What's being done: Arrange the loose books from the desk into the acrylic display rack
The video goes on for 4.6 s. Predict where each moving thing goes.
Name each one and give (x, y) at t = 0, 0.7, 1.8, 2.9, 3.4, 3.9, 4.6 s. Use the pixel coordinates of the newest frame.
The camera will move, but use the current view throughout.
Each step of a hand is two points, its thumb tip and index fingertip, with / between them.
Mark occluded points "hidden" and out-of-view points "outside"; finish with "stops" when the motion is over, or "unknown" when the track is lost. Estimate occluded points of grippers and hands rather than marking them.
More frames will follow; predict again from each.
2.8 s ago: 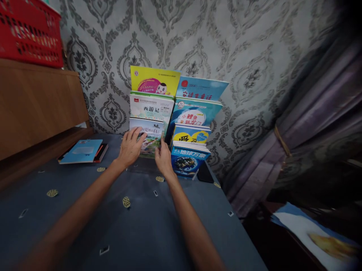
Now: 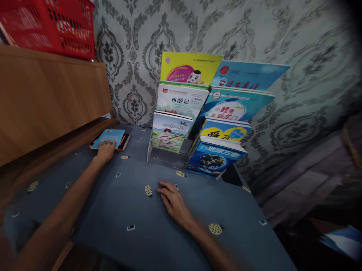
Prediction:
light blue book with a girl on the cover: (109, 139) (134, 189) (146, 202) (145, 204) (148, 230) (147, 232) (149, 225)
left hand: (111, 147)/(114, 143) (141, 210)/(146, 199) (136, 178)/(140, 176) (136, 178)/(139, 176) (129, 208)/(125, 204) (138, 266)/(144, 227) (146, 249)/(151, 239)
right hand: (163, 195)/(156, 190) (164, 192)/(156, 186) (156, 184)/(153, 177) (160, 250)/(155, 232) (159, 256)/(156, 240) outside (172, 264)/(163, 251)

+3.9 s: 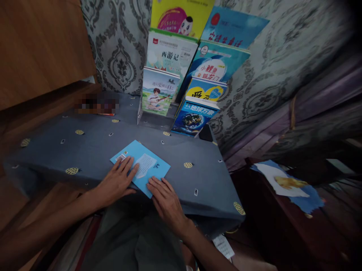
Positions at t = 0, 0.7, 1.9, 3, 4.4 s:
light blue book with a girl on the cover: (141, 166) (142, 162) (150, 156) stops
left hand: (135, 187)/(138, 165) (141, 174)/(144, 170) (138, 135)/(140, 134) (150, 146)/(159, 145) (137, 139)/(142, 134)
right hand: (153, 195)/(142, 184) (159, 177)/(153, 171) (162, 146)/(162, 153) (165, 140)/(159, 135) (154, 145)/(149, 140)

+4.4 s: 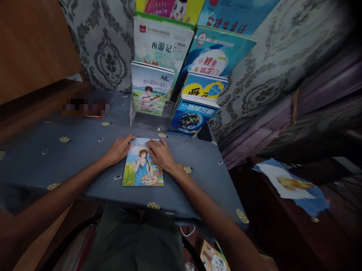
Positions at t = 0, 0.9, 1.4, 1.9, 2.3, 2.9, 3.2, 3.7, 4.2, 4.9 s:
light blue book with a girl on the cover: (144, 161) (144, 161) (144, 161) (142, 160) (142, 159) (140, 147) (134, 154) stops
left hand: (129, 144)/(135, 138) (130, 144)/(136, 139) (129, 145)/(135, 139) (129, 145)/(125, 137) (136, 152)/(137, 147) (134, 131)/(138, 137) (135, 135)/(134, 139) (143, 143)/(145, 137) (155, 154)/(162, 147) (139, 145)/(138, 138)
right hand: (149, 150)/(143, 145) (137, 177)/(131, 169) (156, 182)/(149, 176) (158, 166)/(153, 160) (158, 166)/(154, 158) (152, 150)/(146, 148) (153, 148)/(151, 145) (162, 145)/(163, 143) (164, 145)/(164, 142) (155, 151)/(152, 148)

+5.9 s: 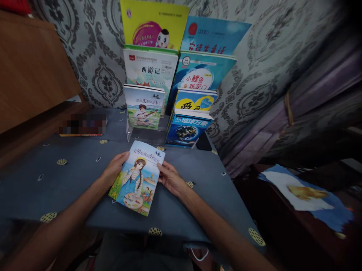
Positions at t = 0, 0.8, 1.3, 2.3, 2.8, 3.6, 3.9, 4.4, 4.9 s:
light blue book with a girl on the cover: (137, 177) (144, 154) (142, 155) (138, 120) (140, 110) (143, 108) (143, 108) (145, 104) (145, 108)
right hand: (156, 164)/(152, 161) (157, 163)/(153, 160) (158, 168)/(152, 164) (156, 129)/(153, 124) (161, 110)/(158, 105) (159, 113)/(158, 104) (159, 114)/(159, 104) (158, 116)/(161, 103) (156, 118)/(160, 106)

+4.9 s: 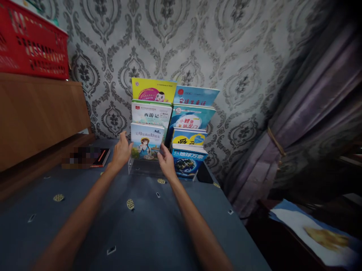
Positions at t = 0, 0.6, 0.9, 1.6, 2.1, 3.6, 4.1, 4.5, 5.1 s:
left hand: (131, 143)/(128, 132) (131, 136)/(134, 125) (133, 136)/(135, 124) (132, 139)/(135, 131) (132, 140)/(134, 132) (130, 135)/(132, 136) (117, 155)/(117, 151) (101, 167)/(98, 160) (102, 167)/(102, 159)
right hand: (156, 152)/(159, 141) (156, 152)/(158, 142) (155, 152)/(159, 141) (153, 148)/(159, 138) (155, 149)/(159, 138) (159, 153)/(160, 143) (152, 174)/(147, 165) (139, 202)/(132, 198) (138, 202)/(133, 198)

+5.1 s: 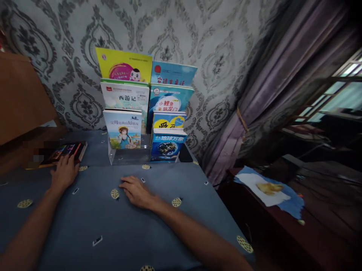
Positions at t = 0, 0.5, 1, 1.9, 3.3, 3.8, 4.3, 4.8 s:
black book with colorful pictures and an orange edge: (58, 154) (57, 154) (57, 152) (60, 166) (120, 210) (126, 217) stops
left hand: (78, 162)/(77, 153) (78, 159)/(78, 156) (77, 157)/(80, 155) (88, 170)/(86, 169) (110, 198)/(115, 183) (113, 190)/(115, 189) (116, 189)/(115, 189) (124, 197)/(129, 189)
right hand: (123, 190)/(118, 187) (123, 190)/(117, 187) (124, 190)/(118, 187) (126, 189)/(117, 187) (128, 181)/(121, 179) (117, 204)/(108, 194) (133, 196)/(126, 186) (143, 187)/(132, 181)

